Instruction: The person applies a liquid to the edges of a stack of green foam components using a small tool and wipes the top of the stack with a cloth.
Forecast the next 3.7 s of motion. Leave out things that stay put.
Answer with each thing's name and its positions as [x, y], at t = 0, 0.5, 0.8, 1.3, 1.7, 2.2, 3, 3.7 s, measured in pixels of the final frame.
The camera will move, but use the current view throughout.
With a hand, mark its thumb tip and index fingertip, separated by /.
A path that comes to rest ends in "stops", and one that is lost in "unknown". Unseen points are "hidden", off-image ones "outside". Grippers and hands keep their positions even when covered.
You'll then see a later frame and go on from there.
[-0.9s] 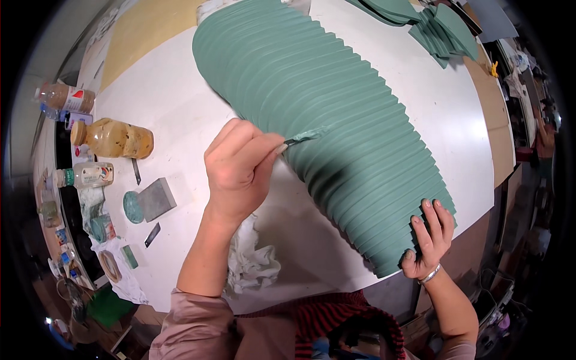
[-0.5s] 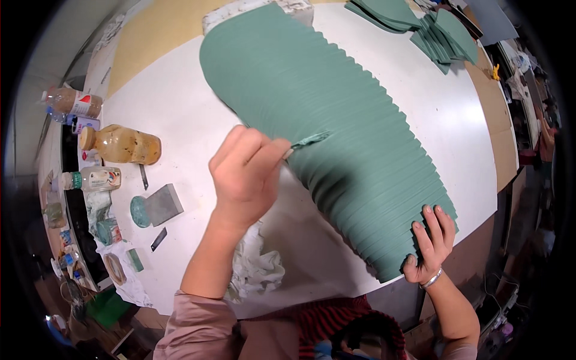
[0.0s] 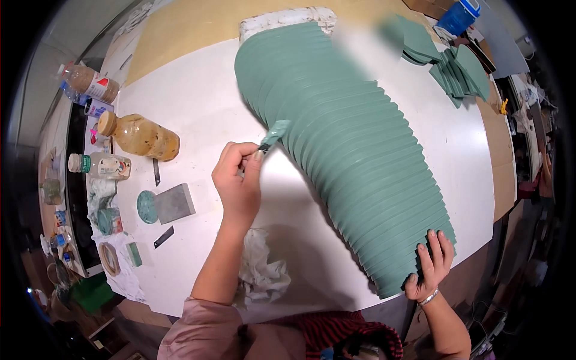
small blade coated in green paste: [274, 135] [254, 124] [258, 122] [259, 117] [260, 112] [261, 106] [263, 122] [243, 102]
left hand: [259, 153]/[258, 153] [240, 139]/[242, 139] [244, 137]/[245, 136] [243, 132]/[244, 131] [241, 126]/[241, 125] [241, 120]/[242, 119] [240, 134]/[241, 133] [229, 118]/[230, 117]

